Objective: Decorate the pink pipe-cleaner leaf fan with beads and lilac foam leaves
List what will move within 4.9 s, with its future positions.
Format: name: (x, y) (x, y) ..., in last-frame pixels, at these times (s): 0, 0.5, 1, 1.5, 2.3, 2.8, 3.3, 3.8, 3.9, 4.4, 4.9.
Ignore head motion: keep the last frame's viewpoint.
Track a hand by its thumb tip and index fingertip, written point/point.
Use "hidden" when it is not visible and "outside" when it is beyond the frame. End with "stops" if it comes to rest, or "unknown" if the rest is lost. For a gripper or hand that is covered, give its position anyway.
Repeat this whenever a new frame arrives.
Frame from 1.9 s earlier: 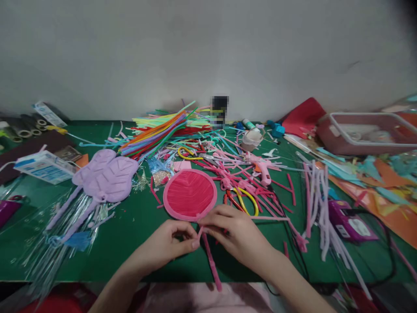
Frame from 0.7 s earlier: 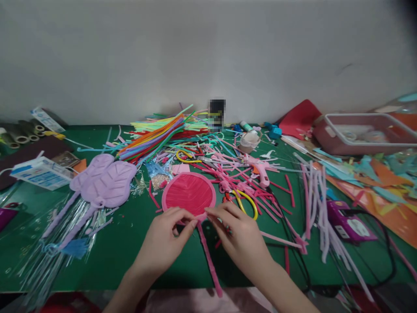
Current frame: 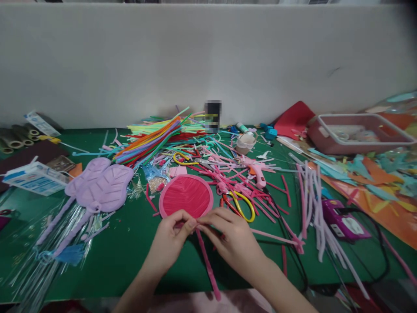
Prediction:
light pink pipe cleaner with curled end: (255, 232) (253, 218) (262, 252) (200, 226) (196, 213) (199, 220) (202, 223) (197, 204) (199, 201) (204, 224) (280, 212)
left hand: (199, 218)/(195, 231) (201, 238)/(197, 249) (194, 218)/(196, 227) (197, 229)/(198, 222) (191, 219)/(198, 218) (196, 217)/(200, 221) (199, 228)/(200, 233) (196, 204)/(194, 205) (198, 203)/(196, 204) (208, 225)/(208, 231) (205, 220)/(202, 229)
right hand: (201, 226)/(195, 225) (204, 235)/(200, 240) (196, 219)/(194, 223) (203, 226)/(201, 231) (194, 215)/(193, 220) (203, 216)/(203, 223) (203, 224)/(205, 230) (199, 205)/(194, 208) (204, 205)/(199, 207) (209, 219)/(211, 228) (210, 217)/(207, 224)

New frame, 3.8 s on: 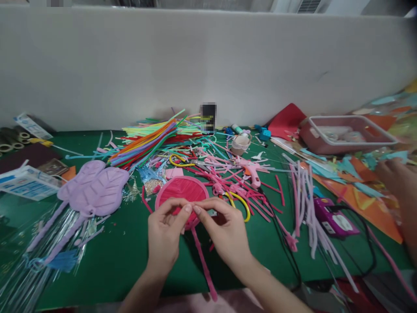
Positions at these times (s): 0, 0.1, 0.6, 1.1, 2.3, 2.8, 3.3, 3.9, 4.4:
light pink pipe cleaner with curled end: (192, 205) (195, 202) (200, 225) (272, 211) (191, 215) (223, 260) (195, 215) (228, 263) (191, 218)
left hand: (191, 205)/(190, 207) (193, 204)/(191, 206) (203, 226)/(203, 232) (200, 221)/(198, 230) (188, 211)/(187, 222) (187, 204)/(191, 209) (193, 214)/(191, 224) (188, 209)/(190, 215) (189, 216)/(187, 229)
right hand: (194, 207)/(190, 209) (200, 206)/(194, 208) (205, 220)/(206, 229) (205, 218)/(202, 225) (194, 212)/(191, 213) (193, 203)/(193, 205) (195, 210)/(195, 214) (191, 207)/(192, 209) (192, 213)/(190, 216)

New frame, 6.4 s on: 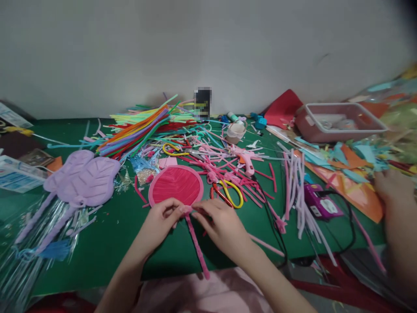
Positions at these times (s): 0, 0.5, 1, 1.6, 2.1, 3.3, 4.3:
light pink pipe cleaner with curled end: (254, 239) (239, 232) (240, 202) (184, 203) (190, 212) (203, 231) (107, 155)
pink pipe-cleaner leaf fan: (177, 189) (177, 189) (177, 189) (177, 189) (177, 189) (177, 189) (189, 168)
left hand: (189, 206)/(188, 215) (179, 228)/(187, 217) (187, 217)/(185, 220) (181, 201)/(180, 205) (190, 215)/(190, 218) (165, 227)/(163, 238) (102, 211)/(102, 216)
right hand: (194, 212)/(191, 210) (194, 212)/(192, 215) (196, 210)/(191, 213) (185, 203)/(187, 208) (190, 214)/(193, 215) (224, 205)/(222, 202) (211, 210)/(221, 223)

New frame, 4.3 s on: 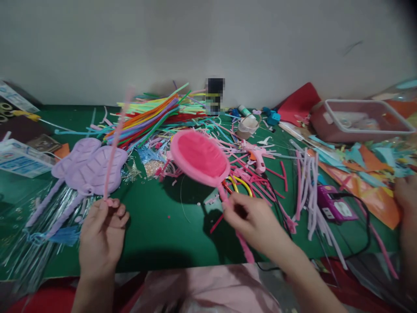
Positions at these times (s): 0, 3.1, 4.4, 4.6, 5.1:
light pink pipe cleaner with curled end: (116, 143) (127, 185) stops
pink pipe-cleaner leaf fan: (202, 161) (175, 186) stops
pink hot glue gun: (255, 153) (255, 153) (274, 144) (285, 136) (236, 162)
left hand: (111, 201)/(111, 206) (136, 222)/(130, 212) (154, 212)/(156, 206) (167, 210)/(169, 205) (170, 201)/(171, 197)
right hand: (223, 206)/(234, 220) (250, 173)/(256, 174) (268, 150)/(281, 150) (269, 147)/(289, 144) (231, 172)/(247, 178)

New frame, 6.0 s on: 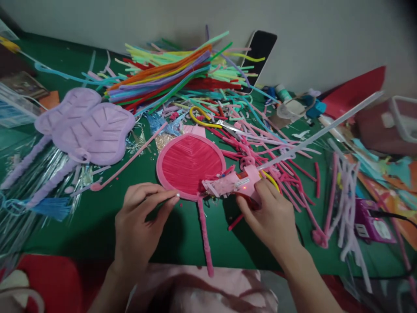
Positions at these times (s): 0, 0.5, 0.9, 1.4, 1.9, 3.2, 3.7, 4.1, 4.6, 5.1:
pink hot glue gun: (236, 184) (236, 183) (235, 184) (236, 186) (250, 177) (259, 174) stops
small pearl bead: (178, 196) (175, 195) (176, 195) (178, 195) (191, 196) (202, 193) stops
left hand: (172, 196)/(176, 193) (170, 197)/(174, 192) (171, 196)/(175, 193) (173, 197)/(177, 193) (188, 197)/(192, 194) (186, 189)/(189, 199) (200, 196)/(199, 190) (198, 194)/(199, 194) (199, 197)/(201, 188) (196, 194)/(197, 195)
right hand: (241, 193)/(247, 197) (242, 193)/(248, 199) (244, 195)/(247, 200) (246, 195)/(251, 202) (247, 189)/(265, 202) (251, 184)/(271, 196) (251, 184)/(269, 196) (251, 184)/(269, 197) (251, 184)/(268, 196) (249, 184)/(265, 196)

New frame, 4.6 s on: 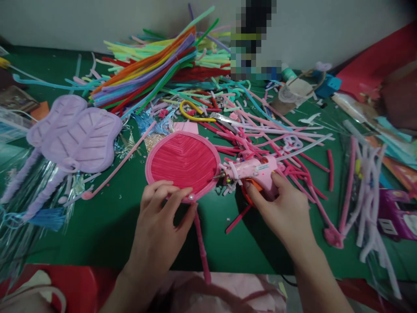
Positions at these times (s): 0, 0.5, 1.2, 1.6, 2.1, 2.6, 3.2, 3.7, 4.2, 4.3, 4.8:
pink hot glue gun: (255, 170) (254, 170) (276, 154) (277, 154) (277, 155) (279, 154) (290, 152) (293, 157) stops
left hand: (190, 201)/(191, 191) (187, 197)/(188, 198) (185, 215)/(193, 204) (186, 213)/(193, 200) (190, 214)/(193, 202) (190, 222)/(194, 212) (181, 211)/(183, 199) (188, 210)/(188, 198) (197, 243)/(195, 252) (193, 243)/(194, 254) (198, 252)/(184, 273)
right hand: (248, 183)/(268, 195) (246, 182)/(265, 195) (258, 167)/(283, 180) (261, 168)/(286, 179) (261, 169)/(286, 180) (261, 167)/(288, 180) (267, 167)/(275, 158) (200, 207)/(198, 187) (199, 205)/(188, 199) (201, 203)/(190, 195) (195, 202)/(190, 198)

